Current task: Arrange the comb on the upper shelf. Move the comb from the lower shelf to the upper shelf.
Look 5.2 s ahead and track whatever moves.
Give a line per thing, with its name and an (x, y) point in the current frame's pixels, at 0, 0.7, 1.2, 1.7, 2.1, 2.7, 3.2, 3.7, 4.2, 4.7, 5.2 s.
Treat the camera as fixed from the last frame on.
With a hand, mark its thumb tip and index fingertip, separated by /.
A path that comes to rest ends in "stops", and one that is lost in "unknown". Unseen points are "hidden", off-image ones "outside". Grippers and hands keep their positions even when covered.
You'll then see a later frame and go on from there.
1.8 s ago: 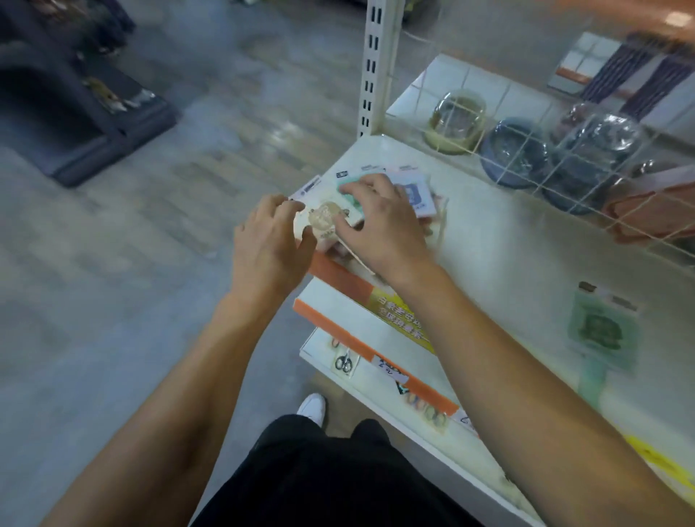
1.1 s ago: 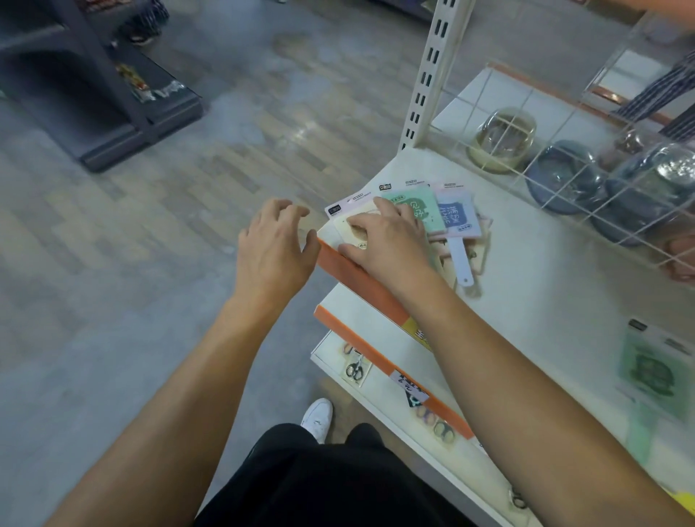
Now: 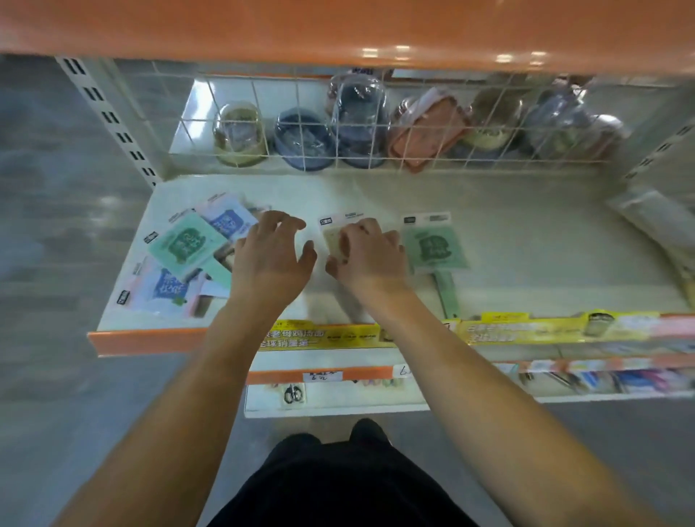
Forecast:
green packaged comb: (435, 252) (432, 251) (432, 252) (448, 252) (449, 255) (456, 248) stops
cream packaged comb: (346, 247) (354, 256) (383, 250) (401, 250) stops
green packaged comb: (187, 246) (187, 246) (187, 246) (187, 246) (187, 246) (187, 246) (186, 246) (188, 247) (233, 219) (320, 236) (328, 241)
left hand: (308, 242)/(300, 224) (375, 247)/(371, 237) (403, 256)/(399, 253) (422, 256)/(417, 249) (412, 259)/(419, 253) (257, 262)/(244, 241) (132, 296)/(113, 277) (124, 280)/(116, 258) (173, 260)/(165, 240) (247, 246)/(245, 227) (312, 240)/(308, 217)
right hand: (328, 258)/(347, 245) (434, 252)/(419, 237) (437, 249)/(421, 239) (454, 249)/(438, 235) (456, 252)/(439, 241) (297, 237)/(292, 216) (177, 270)/(178, 243) (165, 270)/(173, 241) (205, 241)/(223, 214) (294, 244)/(314, 226) (355, 233)/(361, 219)

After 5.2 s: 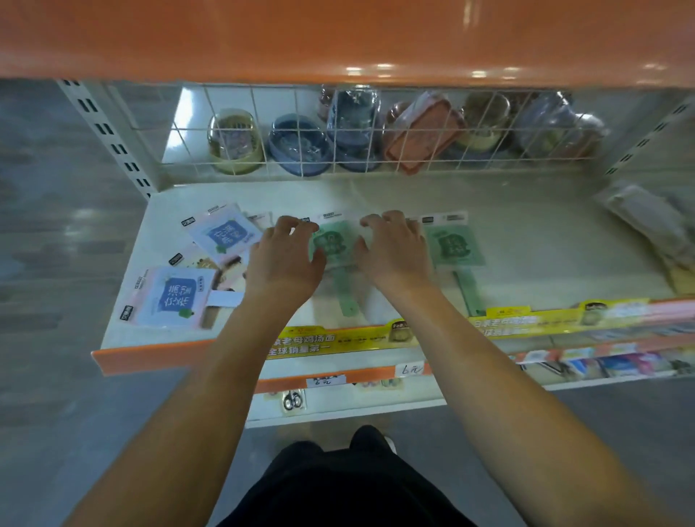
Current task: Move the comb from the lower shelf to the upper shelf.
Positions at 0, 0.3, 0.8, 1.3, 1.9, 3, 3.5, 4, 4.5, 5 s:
green packaged comb: (332, 246) (331, 248) (339, 255) (345, 252) (357, 250) stops
left hand: (319, 245)/(313, 223) (347, 242)/(340, 223) (359, 256)/(357, 252) (367, 256)/(365, 247) (375, 260)/(373, 249) (352, 275)/(333, 248) (252, 290)/(236, 269) (194, 264)/(181, 242) (181, 261)/(171, 240) (186, 256)/(181, 234)
right hand: (360, 236)/(364, 222) (412, 239)/(410, 224) (413, 247)/(412, 236) (411, 254)/(410, 237) (421, 253)/(420, 234) (373, 257)/(365, 230) (278, 271)/(272, 243) (218, 258)/(224, 225) (212, 264)/(207, 236) (215, 256)/(224, 229)

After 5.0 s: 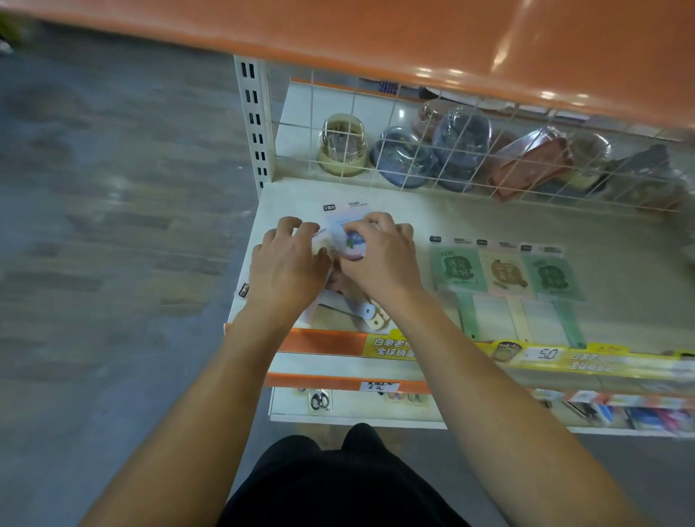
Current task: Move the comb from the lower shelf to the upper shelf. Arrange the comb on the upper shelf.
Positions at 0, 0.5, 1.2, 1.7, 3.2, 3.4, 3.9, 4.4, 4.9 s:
blue packaged comb: (352, 233) (442, 246) (546, 267) (543, 271) (554, 277) stops
blue packaged comb: (280, 296) (280, 296) (280, 296) (280, 296) (280, 296) (280, 296) (280, 296) (296, 282) (287, 286)
left hand: (321, 249)/(314, 228) (408, 254)/(404, 230) (532, 278)/(522, 254) (541, 290)/(529, 272) (559, 292)/(550, 268) (544, 295)/(531, 275) (422, 287)/(406, 264) (269, 275)/(257, 255) (241, 290)/(226, 272)
right hand: (339, 253)/(346, 228) (425, 262)/(437, 246) (545, 281)/(551, 266) (551, 283)/(547, 268) (590, 295)/(583, 271) (562, 287)/(555, 264) (446, 276)/(439, 251) (313, 291)/(309, 263) (285, 317)/(270, 280)

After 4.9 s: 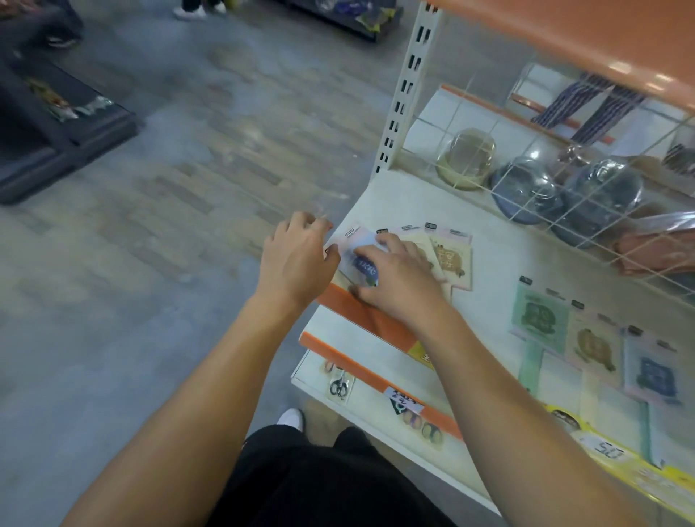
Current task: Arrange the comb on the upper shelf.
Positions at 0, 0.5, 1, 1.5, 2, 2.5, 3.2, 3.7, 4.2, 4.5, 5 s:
blue packaged comb: (366, 263) (379, 245) (514, 290) (585, 332) (581, 337) (593, 346) (594, 344) (595, 341) (599, 345) stops
left hand: (331, 247)/(325, 228) (345, 233)/(339, 214) (475, 275)/(477, 255) (544, 317)/(547, 295) (558, 329)/(549, 306) (579, 352)/(568, 328) (621, 366)/(619, 345) (619, 365)/(614, 353) (623, 369)/(619, 358) (626, 370)/(618, 359) (618, 370)/(621, 357)
right hand: (356, 287)/(356, 250) (368, 267)/(375, 239) (491, 293)/(517, 280) (565, 330)/(591, 325) (562, 334)/(592, 328) (601, 352)/(606, 338) (658, 389)/(658, 370) (640, 381)/(639, 360) (638, 384)/(635, 362) (641, 385)/(638, 362) (650, 388)/(647, 365)

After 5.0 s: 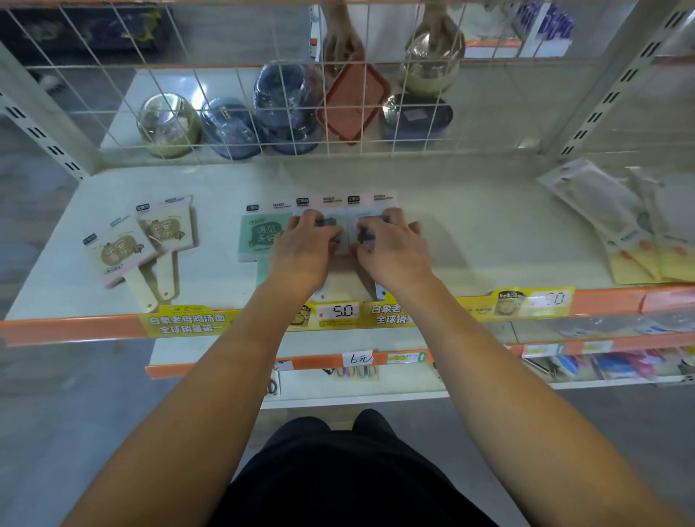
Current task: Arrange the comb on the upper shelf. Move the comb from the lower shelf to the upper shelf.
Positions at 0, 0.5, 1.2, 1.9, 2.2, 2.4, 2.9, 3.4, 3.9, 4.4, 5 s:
cream packaged comb: (119, 251) (119, 251) (119, 251) (116, 254) (122, 246) (146, 228) (234, 209) (257, 226) (263, 228) (264, 230) (271, 231)
left hand: (333, 240)/(339, 227) (313, 237)/(308, 215) (112, 269)/(105, 251) (62, 249)/(59, 233) (56, 249)/(55, 231) (80, 242)/(77, 222) (171, 226)/(172, 205) (192, 222)/(195, 205) (254, 229)/(253, 212) (270, 230)/(267, 224) (282, 237)/(279, 228)
right hand: (361, 240)/(361, 222) (336, 231)/(340, 200) (143, 263)/(155, 232) (90, 278)/(99, 244) (88, 276)/(104, 246) (108, 256)/(127, 230) (201, 229)/(221, 211) (217, 235)/(245, 227) (292, 227)/(304, 211) (319, 237)/(329, 221) (318, 236)/(330, 221)

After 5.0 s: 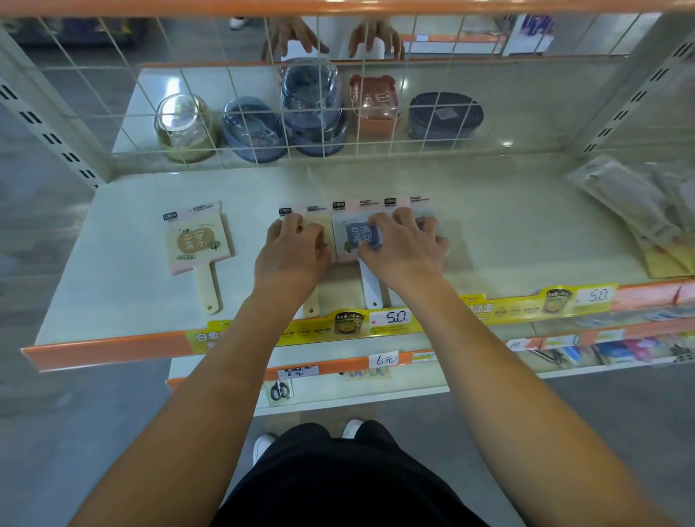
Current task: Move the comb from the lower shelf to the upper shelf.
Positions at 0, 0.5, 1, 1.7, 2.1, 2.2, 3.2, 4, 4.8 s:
cream packaged comb: (197, 240) (197, 240) (197, 240) (197, 240) (194, 240) (195, 240) (203, 232) (357, 221) (362, 221)
left hand: (325, 244)/(318, 234) (323, 245)/(317, 238) (323, 244)/(318, 230) (175, 264)/(155, 242) (139, 266)/(124, 244) (137, 267)/(123, 245) (128, 261)/(123, 238) (311, 239)/(303, 216) (319, 251)/(312, 236)
right hand: (362, 241)/(371, 226) (363, 244)/(373, 225) (363, 245)/(374, 226) (201, 245)/(214, 207) (159, 256)/(174, 219) (156, 258)/(174, 222) (156, 258)/(177, 225) (322, 241)/(348, 221) (336, 239)/(357, 216)

